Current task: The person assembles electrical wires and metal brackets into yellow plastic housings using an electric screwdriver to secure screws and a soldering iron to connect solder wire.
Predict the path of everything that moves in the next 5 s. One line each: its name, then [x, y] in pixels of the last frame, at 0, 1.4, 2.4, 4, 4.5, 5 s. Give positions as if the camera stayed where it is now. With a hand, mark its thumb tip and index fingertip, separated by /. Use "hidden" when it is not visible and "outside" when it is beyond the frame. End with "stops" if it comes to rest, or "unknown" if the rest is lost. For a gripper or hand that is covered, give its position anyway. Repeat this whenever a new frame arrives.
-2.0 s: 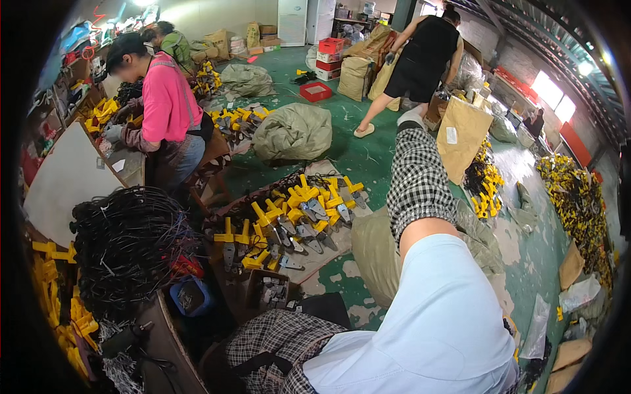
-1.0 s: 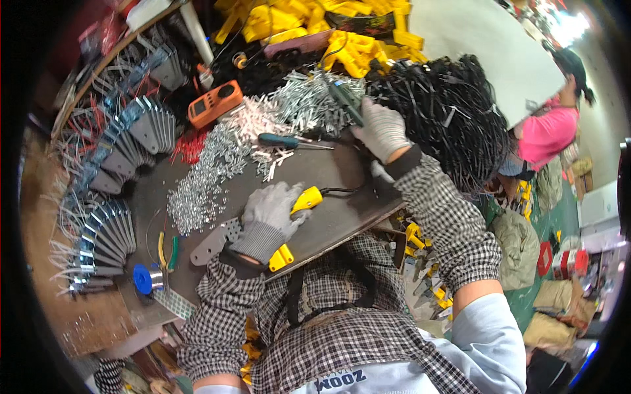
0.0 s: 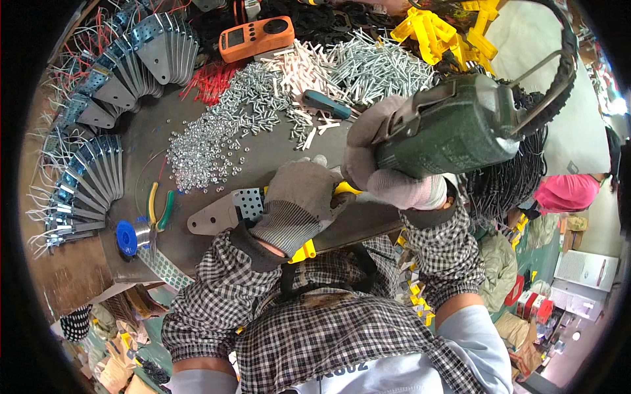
green electric screwdriver: [442, 133] [436, 150] [415, 273] [349, 151] [333, 149] [375, 150]
assembled yellow tool with metal plate and cord: [291, 207] [290, 200] [306, 186] [317, 195] [324, 196] [307, 194]
left hand: [347, 198]/[333, 180] [324, 201]/[324, 174] [338, 178]/[317, 164] [361, 221]/[366, 197] [364, 226]/[365, 213] [300, 234]/[279, 189]
right hand: [368, 177]/[359, 123] [367, 148]/[375, 130] [324, 278]/[335, 246] [280, 169]/[288, 138] [254, 174]/[280, 137] [318, 171]/[313, 107]

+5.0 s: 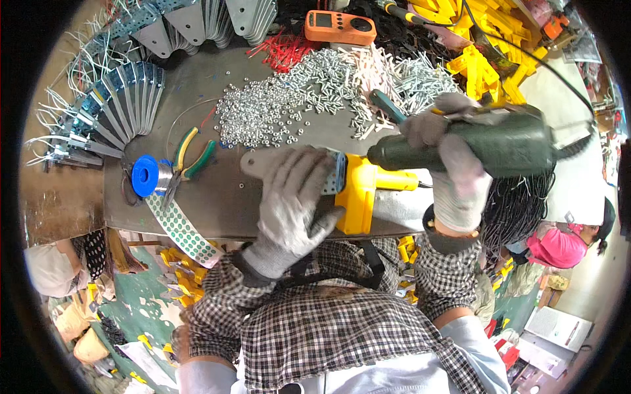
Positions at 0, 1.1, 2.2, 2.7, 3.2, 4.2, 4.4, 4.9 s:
green electric screwdriver: [465, 147] [456, 154] [446, 149] [448, 153] [450, 156] [450, 158] [453, 154] [464, 178]
left hand: [343, 214]/[338, 167] [331, 205]/[331, 158] [233, 187]/[233, 183] [328, 170]/[325, 160] [324, 169]/[322, 161] [340, 187]/[332, 163] [335, 175]/[331, 156] [297, 119]/[293, 117]
right hand: [423, 150]/[425, 103] [487, 134]/[472, 134] [477, 129]/[461, 130] [477, 134]/[462, 134] [478, 138]/[463, 139] [480, 142]/[466, 144] [479, 136]/[464, 137] [490, 166]/[476, 160]

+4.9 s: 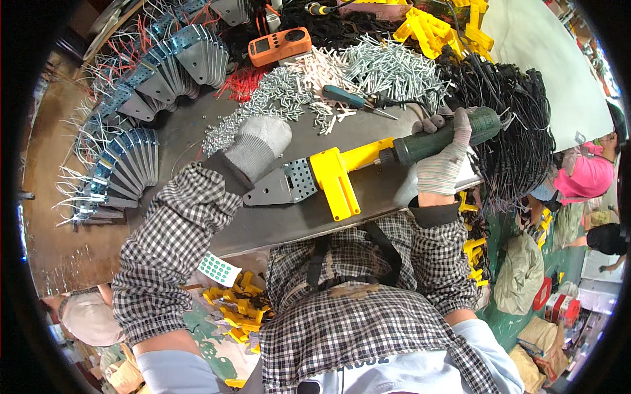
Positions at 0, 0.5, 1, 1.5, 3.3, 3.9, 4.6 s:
green electric screwdriver: [442, 137] [435, 142] [431, 145] [432, 145] hidden hidden hidden
assembled yellow tool with metal plate and cord: [326, 172] [326, 172] [326, 172] [326, 172] [294, 187] [290, 165] [290, 165]
left hand: [273, 138]/[270, 137] [300, 191]/[298, 184] [307, 191]/[301, 186] [307, 190]/[304, 186] [261, 216]/[244, 196] [232, 253]/[216, 237] [200, 282]/[204, 272]
right hand: [464, 114]/[448, 114] [455, 117]/[442, 121] [453, 117]/[438, 121] [454, 119]/[441, 123] [376, 61]/[375, 56] [295, 20]/[296, 14] [300, 19]/[302, 14]

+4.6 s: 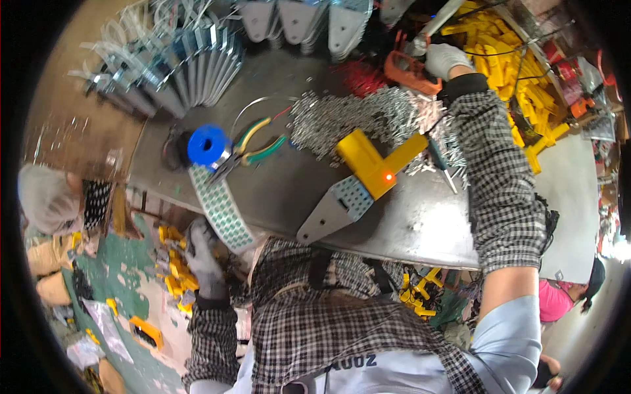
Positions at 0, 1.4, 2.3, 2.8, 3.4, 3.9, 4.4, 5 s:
assembled yellow tool with metal plate and cord: [370, 180] [370, 175] [373, 170] [215, 244] hidden hidden hidden hidden
metal heating plate with white wires: [118, 100] [118, 100] hidden hidden hidden [148, 82] [152, 87] [158, 79]
left hand: [194, 228]/[200, 219] [335, 240]/[334, 217] [399, 158]/[397, 146] [270, 265]/[273, 256] [200, 219]/[188, 201] [125, 76]/[141, 89] [124, 81]/[140, 84] [231, 69]/[248, 91]
right hand: [435, 63]/[436, 58] [386, 155]/[387, 146] [420, 60]/[424, 60] [402, 106]/[383, 91] [314, 232]/[306, 219] [330, 233]/[331, 222] [345, 233]/[345, 223] [345, 231]/[345, 220]

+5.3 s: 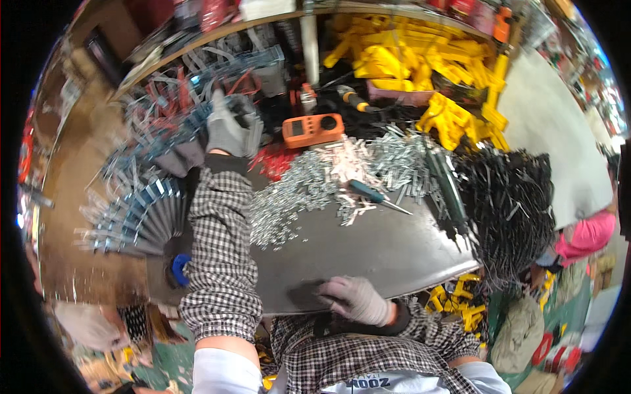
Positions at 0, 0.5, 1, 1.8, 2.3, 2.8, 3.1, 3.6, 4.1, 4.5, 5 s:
metal heating plate with red wires: [240, 123] [311, 280] [318, 267] [314, 252] [323, 264] [327, 268] [325, 270] [327, 264] [336, 263] [343, 262] [353, 261]
black plastic gasket ring: hidden hidden hidden [380, 250] [348, 263] [347, 263] [345, 266] [342, 261] [352, 259] [359, 259] [369, 257]
left hand: [220, 91]/[236, 98] [345, 292]/[343, 301] [359, 275]/[357, 264] [374, 256]/[361, 253] [348, 277]/[345, 240] [353, 277]/[345, 244] [350, 279]/[342, 245] [352, 266]/[349, 228] [478, 136]/[485, 132] [486, 119]/[481, 119] [468, 121]/[464, 109]
right hand: [327, 303]/[321, 292] [370, 130]/[376, 121] [378, 127]/[380, 117] [384, 266]/[391, 255] [361, 280]/[358, 265] [419, 209]/[427, 210] [409, 200]/[417, 199] [401, 193]/[402, 188] [382, 200]/[385, 179] [392, 197]/[380, 180] [378, 212]/[382, 202]

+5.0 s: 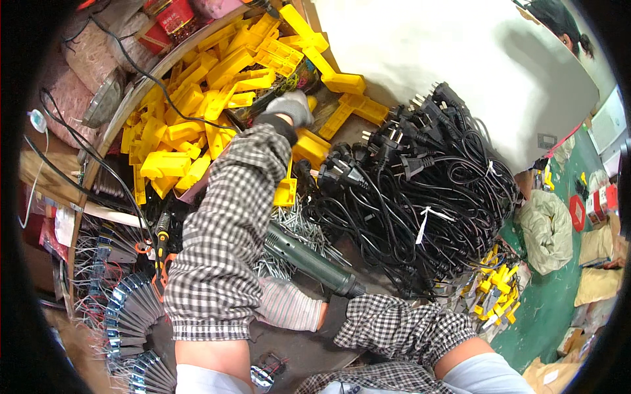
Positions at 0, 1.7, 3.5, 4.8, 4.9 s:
yellow plastic housing half: [308, 104] [223, 105] [206, 361] [213, 360] [219, 362]
left hand: [305, 113]/[294, 101] [225, 187]/[206, 132] [230, 386]/[208, 368] [236, 380]/[218, 367] [240, 380]/[220, 368]
right hand: [258, 316]/[255, 304] [234, 293]/[233, 281] [225, 383]/[210, 362] [227, 369]/[221, 360] [225, 372]/[219, 363]

